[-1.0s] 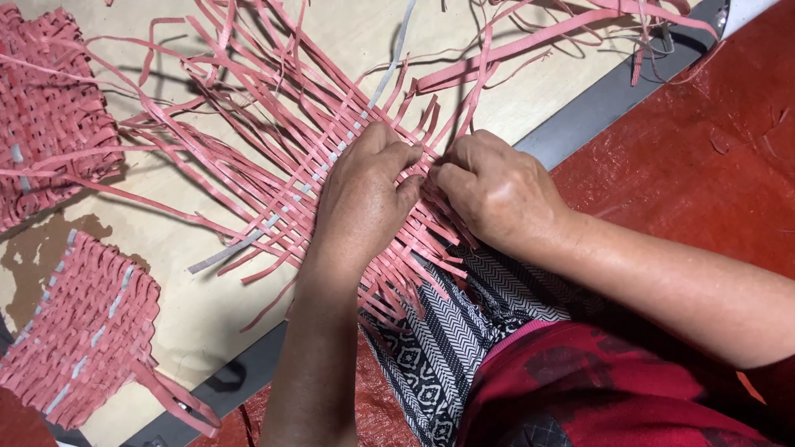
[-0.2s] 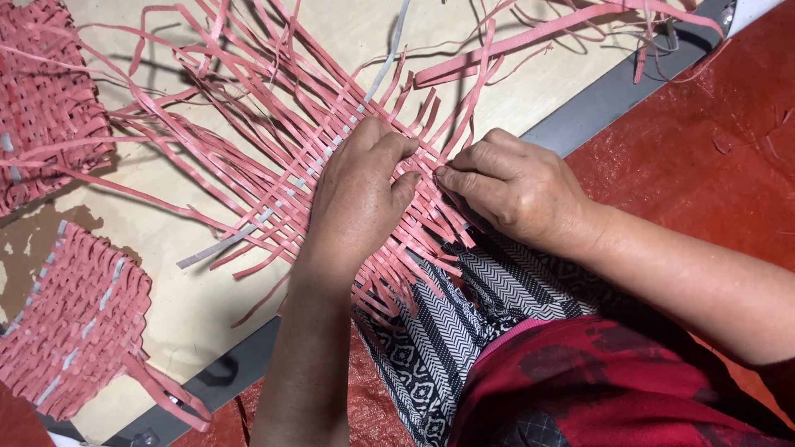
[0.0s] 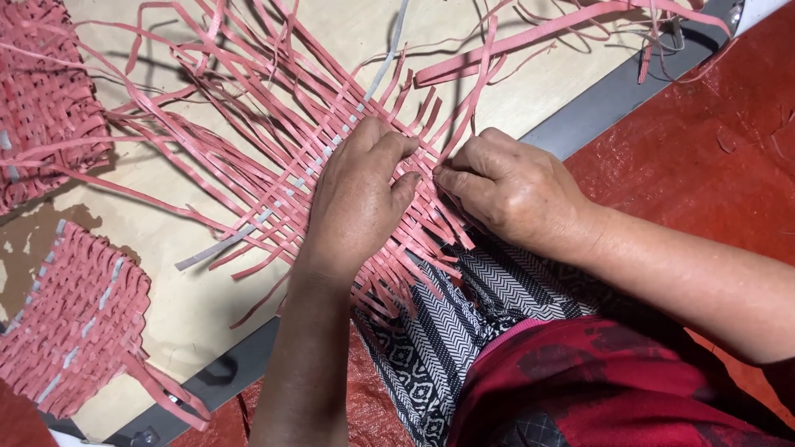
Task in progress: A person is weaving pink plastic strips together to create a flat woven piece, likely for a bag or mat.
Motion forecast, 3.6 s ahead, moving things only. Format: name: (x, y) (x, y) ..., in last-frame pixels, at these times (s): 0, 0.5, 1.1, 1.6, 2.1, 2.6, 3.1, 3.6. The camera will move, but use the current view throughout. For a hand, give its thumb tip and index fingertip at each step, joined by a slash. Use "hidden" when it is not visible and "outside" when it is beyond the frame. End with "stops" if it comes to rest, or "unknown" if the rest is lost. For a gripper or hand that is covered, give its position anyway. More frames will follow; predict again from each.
unfinished pink woven panel with loose strip ends: (356, 201) (364, 194) (364, 197) (362, 204) (355, 212) (336, 207) (334, 198) (335, 197)
left hand: (412, 179)/(414, 148) (415, 174)/(408, 137) (429, 177)/(421, 150) (429, 191)/(411, 171) (379, 239)/(366, 190) (396, 249)/(377, 240) (403, 260)/(385, 235) (389, 247)/(385, 235)
right hand: (454, 177)/(444, 180) (481, 190)/(449, 171) (487, 187)/(458, 173) (442, 173)/(448, 161) (453, 169)/(453, 147) (418, 224)/(411, 207) (421, 207)/(414, 198) (419, 211)/(411, 199)

